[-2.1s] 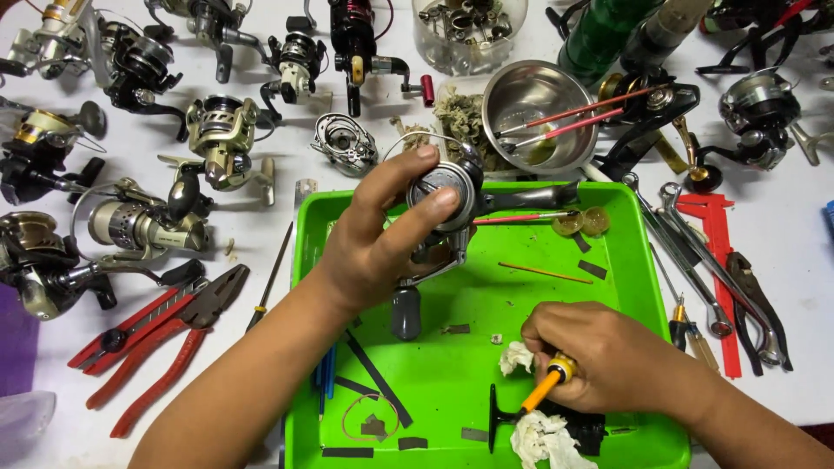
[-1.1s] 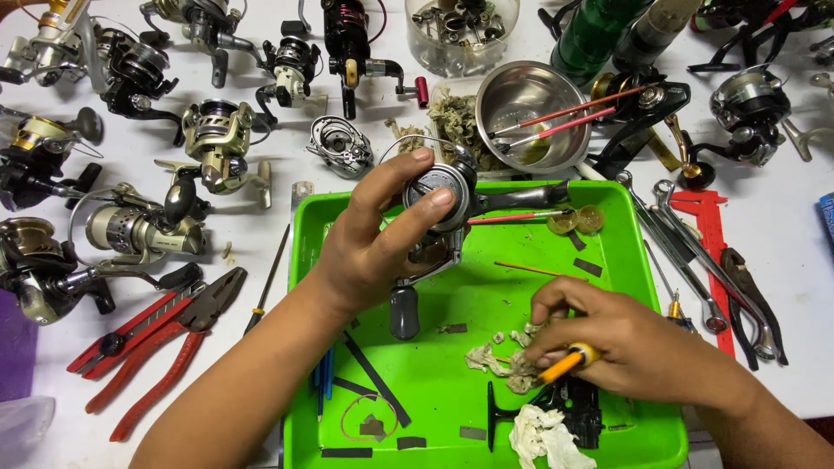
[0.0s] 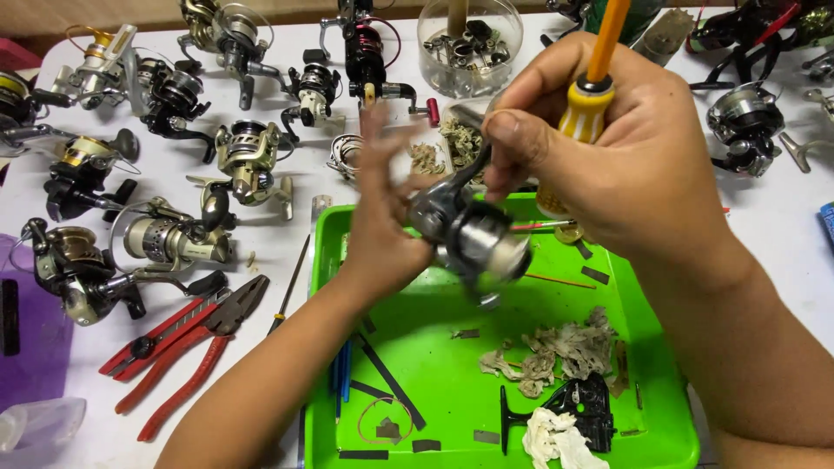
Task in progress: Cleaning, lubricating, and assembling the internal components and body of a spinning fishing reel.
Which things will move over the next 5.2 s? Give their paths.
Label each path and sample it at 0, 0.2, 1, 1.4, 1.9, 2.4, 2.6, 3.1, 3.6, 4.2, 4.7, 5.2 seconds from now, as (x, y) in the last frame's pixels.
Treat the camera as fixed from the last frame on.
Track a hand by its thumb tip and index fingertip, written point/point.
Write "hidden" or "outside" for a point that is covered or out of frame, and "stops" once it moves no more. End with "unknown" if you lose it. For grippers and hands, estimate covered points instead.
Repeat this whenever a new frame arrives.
dark grey and silver spinning reel: (467, 228) (473, 216) (466, 230) (458, 213) (454, 226) (450, 236) (448, 237) (427, 220) (423, 215) (426, 222) stops
yellow and orange screwdriver: (589, 98) (569, 95) (497, 131) (616, 121) (576, 163) (525, 184) (517, 190) (568, 175) (515, 186) (509, 192) stops
left hand: (464, 229)/(423, 134) (449, 241)/(473, 164) (450, 217)/(464, 166) (434, 193)/(463, 165) (434, 195)/(465, 176) (453, 206)/(453, 191) (452, 208)/(450, 195) (419, 186)/(421, 179) (412, 179)/(415, 171) (417, 183)/(420, 175) stops
right hand: (489, 120)/(507, 114) (474, 126)/(492, 119) (423, 169)/(436, 160) (517, 141)/(521, 130) (504, 181)/(493, 170) (470, 211)/(485, 153) (462, 214)/(475, 146) (538, 202)/(552, 148) (524, 190)/(522, 184) (516, 195)/(511, 188) stops

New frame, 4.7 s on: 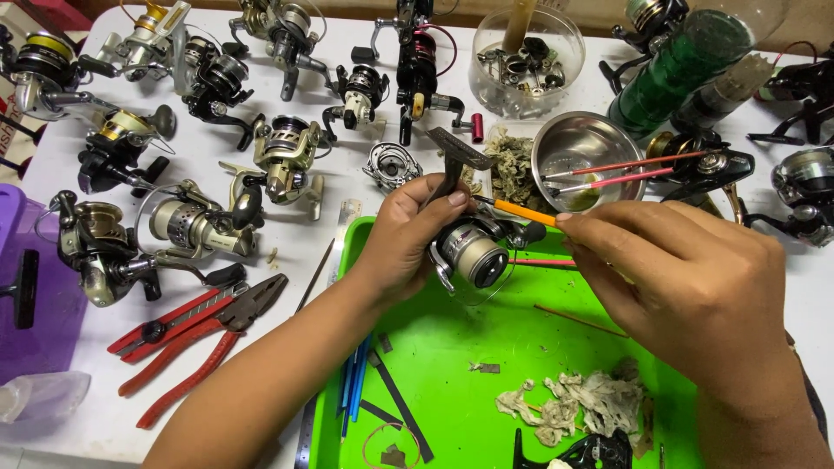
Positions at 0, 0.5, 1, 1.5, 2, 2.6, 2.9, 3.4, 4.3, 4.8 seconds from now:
dark grey and silver spinning reel: (464, 242) (467, 241) (466, 239) (457, 231) (439, 226) (390, 225) (368, 218) (369, 220) (474, 260) (514, 277)
yellow and orange screwdriver: (555, 221) (556, 222) (557, 216) (593, 206) (692, 201) (523, 330) (564, 317) stops
left hand: (462, 200)/(465, 194) (464, 201)/(463, 198) (464, 199)/(469, 177) (421, 166)/(452, 168) (403, 154)/(433, 177) (342, 165)/(374, 178) (315, 165)/(345, 174) (313, 169)/(344, 176) (460, 189)/(477, 205) (509, 214)/(520, 223)
right hand: (571, 229)/(567, 226) (569, 234)/(567, 224) (570, 230)/(571, 222) (608, 221)/(604, 206) (674, 226)/(689, 186) (532, 353)/(533, 339) (491, 189)/(497, 190) (477, 190)/(480, 188) (546, 221)/(544, 218) (536, 246)/(530, 232)

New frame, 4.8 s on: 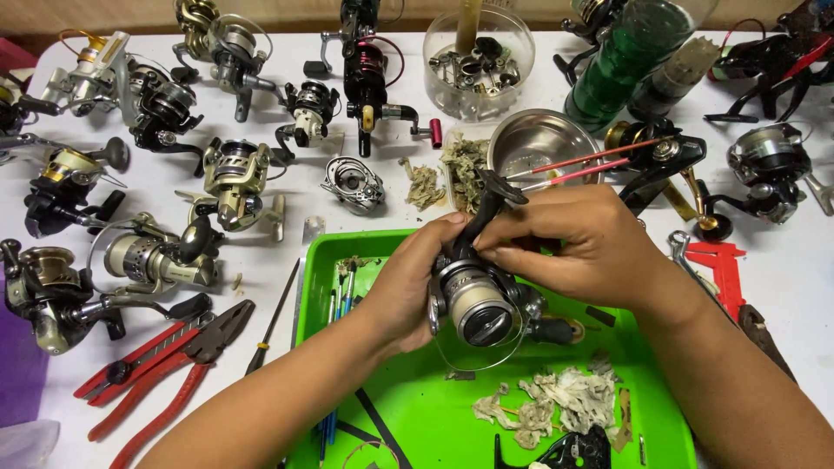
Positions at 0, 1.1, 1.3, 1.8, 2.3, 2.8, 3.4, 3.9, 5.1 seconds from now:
dark grey and silver spinning reel: (473, 287) (480, 288) (475, 291) (447, 278) (445, 278) (465, 289) (479, 287) stops
yellow and orange screwdriver: (554, 328) (554, 328) (554, 328) (554, 328) (533, 329) (685, 298) (579, 310) stops
left hand: (463, 222)/(474, 230) (470, 249)/(482, 240) (464, 252)/(484, 239) (436, 236)/(452, 232) (431, 235)/(456, 234) (449, 254)/(469, 244) (465, 271)/(476, 244) (467, 276)/(478, 248) (487, 283)/(478, 245)
right hand: (486, 256)/(480, 242) (485, 250)/(483, 244) (487, 257)/(483, 243) (556, 300)/(542, 286) (549, 341)/(569, 332) (727, 347)/(715, 277) (619, 337)/(606, 301) (615, 336)/(604, 303) (589, 339)/(618, 292)

